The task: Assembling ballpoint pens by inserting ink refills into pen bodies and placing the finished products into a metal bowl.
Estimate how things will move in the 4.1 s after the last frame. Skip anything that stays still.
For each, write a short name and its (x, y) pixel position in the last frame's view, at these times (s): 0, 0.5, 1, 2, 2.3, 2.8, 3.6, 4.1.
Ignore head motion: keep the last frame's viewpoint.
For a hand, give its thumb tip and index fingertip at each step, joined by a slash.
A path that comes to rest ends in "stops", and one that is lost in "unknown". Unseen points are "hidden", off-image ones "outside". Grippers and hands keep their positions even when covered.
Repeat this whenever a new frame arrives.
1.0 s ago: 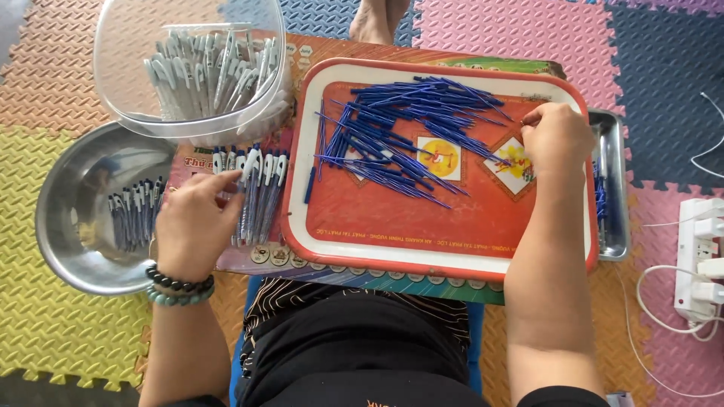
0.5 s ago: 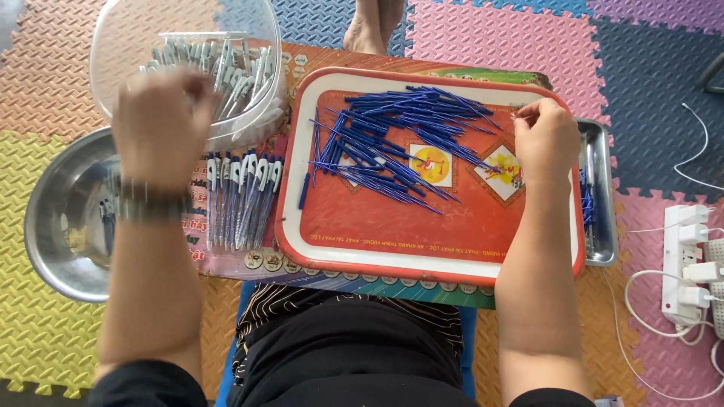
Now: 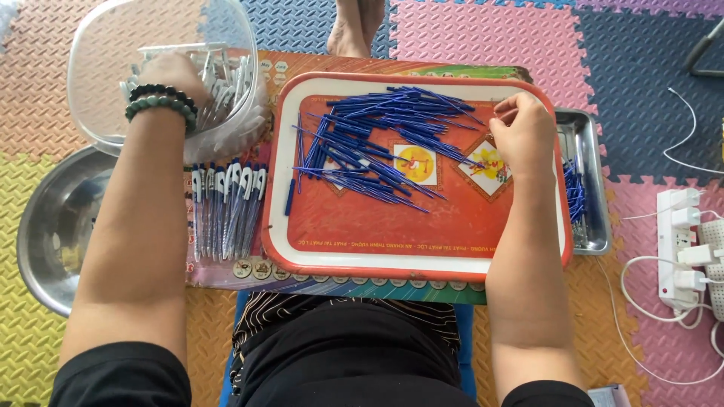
clear pen barrel with white clip: hidden (389, 116) (402, 144) (368, 136) (385, 152) (390, 154) (389, 155) (373, 142)
blue ink refill: hidden hidden hidden hidden (454, 93) (436, 101) hidden hidden
left hand: (196, 94)/(176, 81) (375, 148)/(387, 109) (385, 171)/(398, 137) (361, 147)/(367, 119) (370, 170)/(386, 142) (373, 174)/(391, 147) (373, 173)/(389, 145) (367, 155)/(376, 123)
right hand: (498, 123)/(499, 114) (445, 106)/(454, 98) (415, 114)/(426, 109) (419, 139)/(416, 124) (435, 110)/(451, 95) (424, 115)/(437, 100) (424, 115)/(418, 98) (416, 151)/(415, 143)

